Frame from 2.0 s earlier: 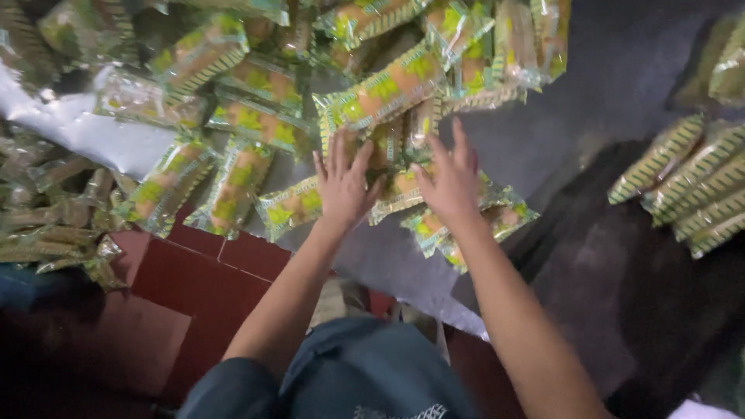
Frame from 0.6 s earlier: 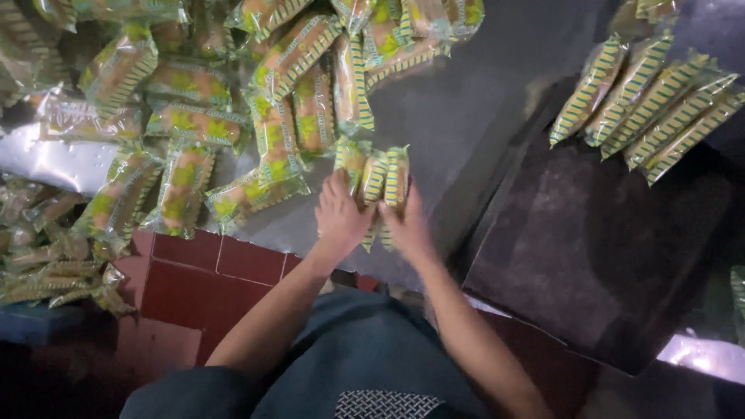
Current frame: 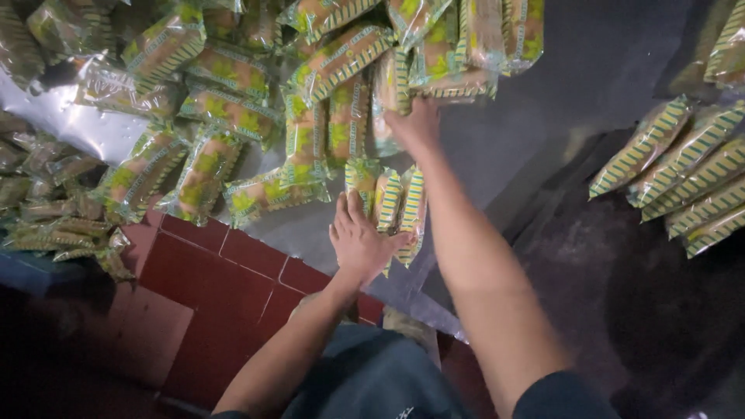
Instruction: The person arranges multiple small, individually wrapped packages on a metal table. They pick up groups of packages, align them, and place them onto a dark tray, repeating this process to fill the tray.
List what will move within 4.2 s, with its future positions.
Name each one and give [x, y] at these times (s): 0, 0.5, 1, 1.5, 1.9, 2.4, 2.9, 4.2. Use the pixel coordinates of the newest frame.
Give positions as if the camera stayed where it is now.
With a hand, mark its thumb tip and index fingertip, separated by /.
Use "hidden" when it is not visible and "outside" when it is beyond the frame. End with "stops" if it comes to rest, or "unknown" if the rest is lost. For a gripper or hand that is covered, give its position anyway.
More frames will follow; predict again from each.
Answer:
bunch of wrapped bread packs: [387, 207] [400, 209] [407, 214] [426, 215] [426, 213] [531, 265] outside outside
left hand: [413, 235]/[350, 191] [416, 238]/[358, 189] [421, 240]/[351, 192] [426, 238]/[372, 187] [407, 235]/[378, 190] [495, 287]/[462, 210] outside outside
right hand: [381, 113]/[407, 104] [418, 237]/[451, 214] [458, 108]/[488, 120] [445, 236]/[489, 222] [443, 233]/[486, 215] [538, 315]/[614, 298] outside outside

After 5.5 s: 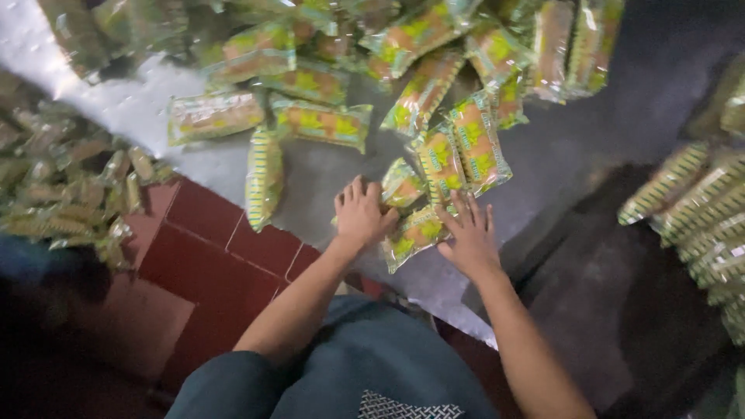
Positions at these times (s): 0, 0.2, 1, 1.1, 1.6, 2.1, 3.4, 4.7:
bunch of wrapped bread packs: [393, 189] [368, 173] [382, 195] [399, 200] [403, 207] [419, 207] [444, 211] [628, 214]
left hand: [396, 213]/[377, 189] [380, 203]/[359, 179] [415, 210]/[370, 171] [428, 212]/[376, 172] [443, 218]/[388, 171] [457, 220]/[401, 170] [464, 226]/[408, 180] [686, 261]/[671, 203]
right hand: [441, 246]/[436, 208] [445, 250]/[445, 217] [453, 208]/[476, 177] [436, 217]/[456, 199] [488, 194]/[513, 159] [504, 162]/[518, 150] [480, 243]/[504, 238] [687, 271]/[742, 270]

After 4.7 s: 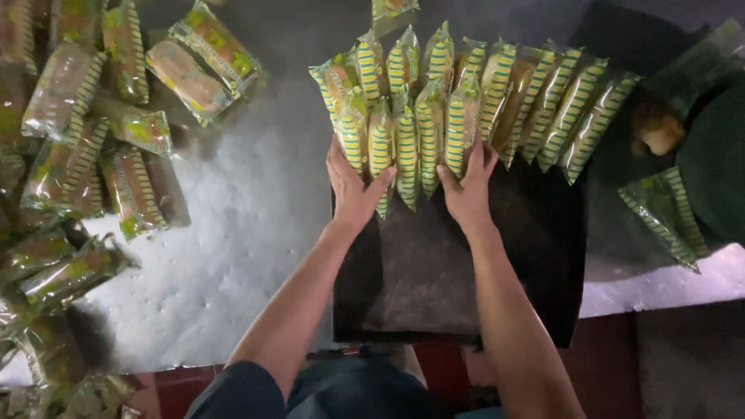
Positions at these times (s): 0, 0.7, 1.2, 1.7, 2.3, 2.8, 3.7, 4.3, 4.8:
bunch of wrapped bread packs: [405, 140] [420, 139] [390, 154] stops
bunch of wrapped bread packs: hidden hidden hidden hidden [28, 281] [89, 316] [129, 261] [142, 253] [160, 259]
left hand: [394, 172]/[336, 137] [323, 201]/[259, 165] outside outside [53, 261]/[34, 241] [66, 327]/[49, 315] [158, 270]/[124, 256] [169, 262]/[129, 254] [160, 259]/[123, 253]
right hand: [436, 168]/[475, 132] [434, 184]/[480, 153] [71, 199]/[48, 156] [4, 237]/outside [190, 243]/[183, 213] [176, 281]/[180, 249] [243, 225]/[237, 188] [206, 144]/[194, 97] [204, 250]/[232, 243]

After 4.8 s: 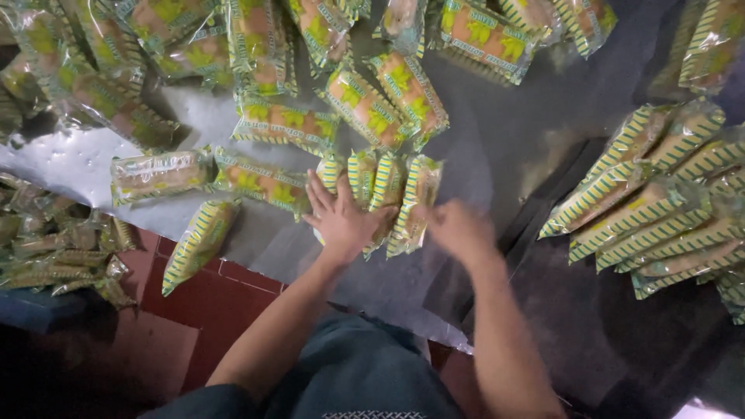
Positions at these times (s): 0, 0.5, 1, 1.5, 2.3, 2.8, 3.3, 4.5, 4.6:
bunch of wrapped bread packs: [375, 198] [378, 199] [406, 197] [416, 197] outside [721, 266] [737, 276] [686, 288] [686, 288]
bunch of wrapped bread packs: hidden hidden hidden hidden hidden hidden hidden [237, 189] [219, 182]
left hand: [397, 206]/[347, 173] [400, 205]/[346, 172] [415, 209]/[368, 173] [422, 220]/[377, 173] outside outside [720, 320]/[732, 277] [258, 215]/[230, 204] [244, 196]/[210, 188]
right hand: [420, 212]/[436, 215] [443, 138]/[467, 93] [445, 224]/[464, 219] [426, 233]/[454, 226] outside [726, 323]/outside [722, 334]/outside [301, 189]/[292, 158] [313, 190]/[315, 155]

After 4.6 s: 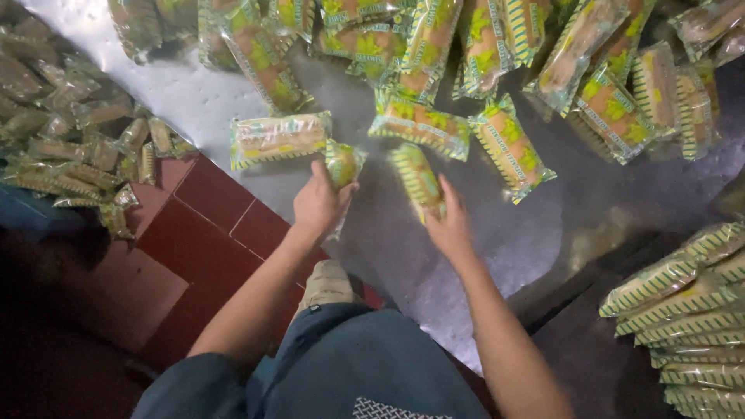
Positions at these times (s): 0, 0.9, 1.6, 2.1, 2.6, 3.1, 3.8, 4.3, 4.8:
bunch of wrapped bread packs: [341, 169] [393, 222] [437, 227] [439, 226] [450, 229] [452, 234] [464, 233] [480, 293] [673, 363]
left hand: [360, 190]/[329, 172] [411, 248]/[358, 207] [444, 262]/[395, 212] [490, 268]/[430, 208] [481, 258]/[427, 201] [485, 264]/[435, 206] [489, 258]/[429, 201] [505, 330]/[469, 271] [699, 418]/[683, 344]
right hand: [425, 205]/[437, 174] [435, 242]/[443, 229] [472, 266]/[519, 242] [468, 258]/[489, 236] [539, 201]/[553, 182] [525, 250]/[544, 256] [502, 253]/[527, 235] [527, 343]/[560, 318] outside

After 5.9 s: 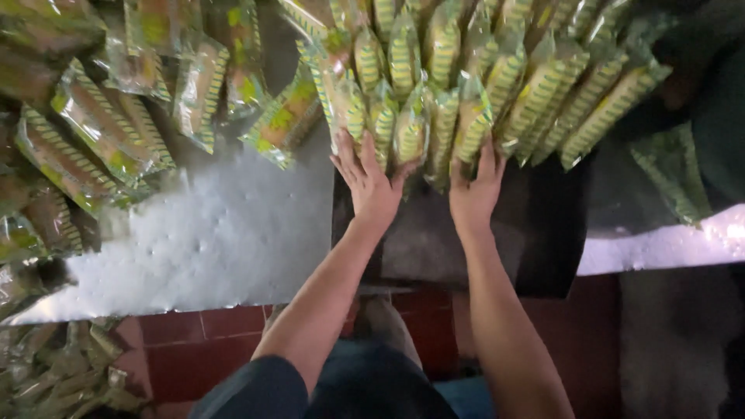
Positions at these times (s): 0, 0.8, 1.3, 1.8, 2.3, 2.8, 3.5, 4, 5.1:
bunch of wrapped bread packs: [410, 126] [428, 141] stops
bunch of wrapped bread packs: hidden hidden [188, 204] [132, 243] [82, 256] [106, 253] [154, 231] [145, 222] [142, 221]
wrapped bread pack: hidden hidden [228, 69] [228, 69] [228, 69] [228, 69] [228, 69] [228, 69] [251, 151]
left hand: [418, 158]/[367, 125] [198, 135]/[172, 102] [200, 233]/[172, 205] [113, 256]/[101, 243] [99, 255]/[52, 253] [111, 248]/[51, 248] [134, 243]/[74, 237] [145, 222]/[77, 214] [143, 221]/[81, 214]
right hand: [456, 156]/[488, 126] [254, 171]/[279, 137] [234, 204]/[253, 172] [180, 265]/[187, 248] [112, 198]/[131, 149] [131, 182]/[169, 168] [188, 248]/[217, 206] [191, 226]/[212, 195] [238, 187]/[276, 149]

